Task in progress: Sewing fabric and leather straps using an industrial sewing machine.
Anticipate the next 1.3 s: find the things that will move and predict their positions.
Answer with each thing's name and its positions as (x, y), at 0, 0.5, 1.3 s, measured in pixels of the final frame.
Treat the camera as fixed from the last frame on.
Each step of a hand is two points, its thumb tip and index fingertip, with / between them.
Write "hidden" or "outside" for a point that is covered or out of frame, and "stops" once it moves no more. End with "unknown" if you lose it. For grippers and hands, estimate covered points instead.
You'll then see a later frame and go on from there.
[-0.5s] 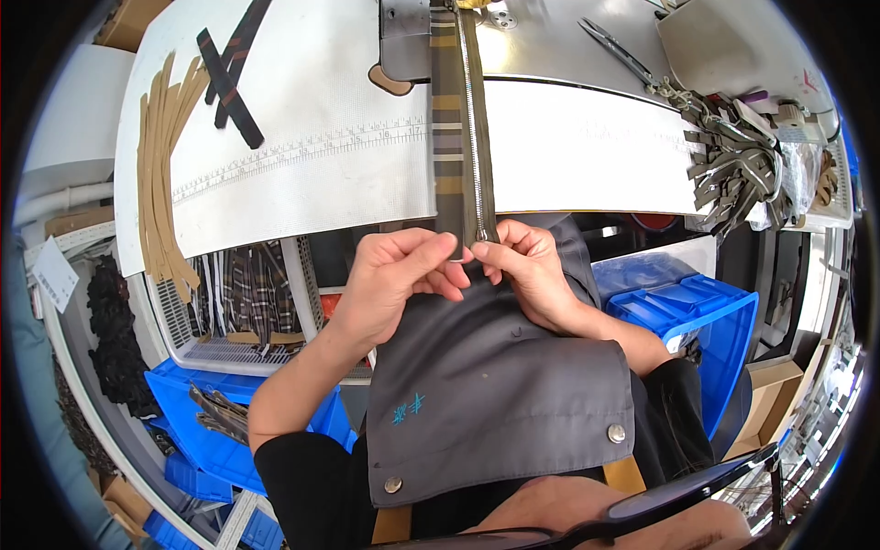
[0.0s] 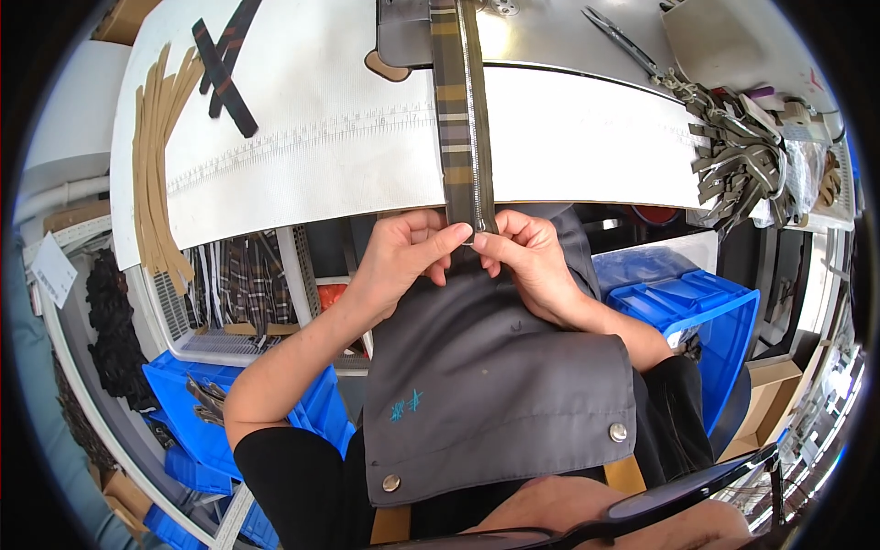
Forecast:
right hand: (475, 237)/(476, 243) (496, 240)/(483, 251) (482, 244)/(473, 222)

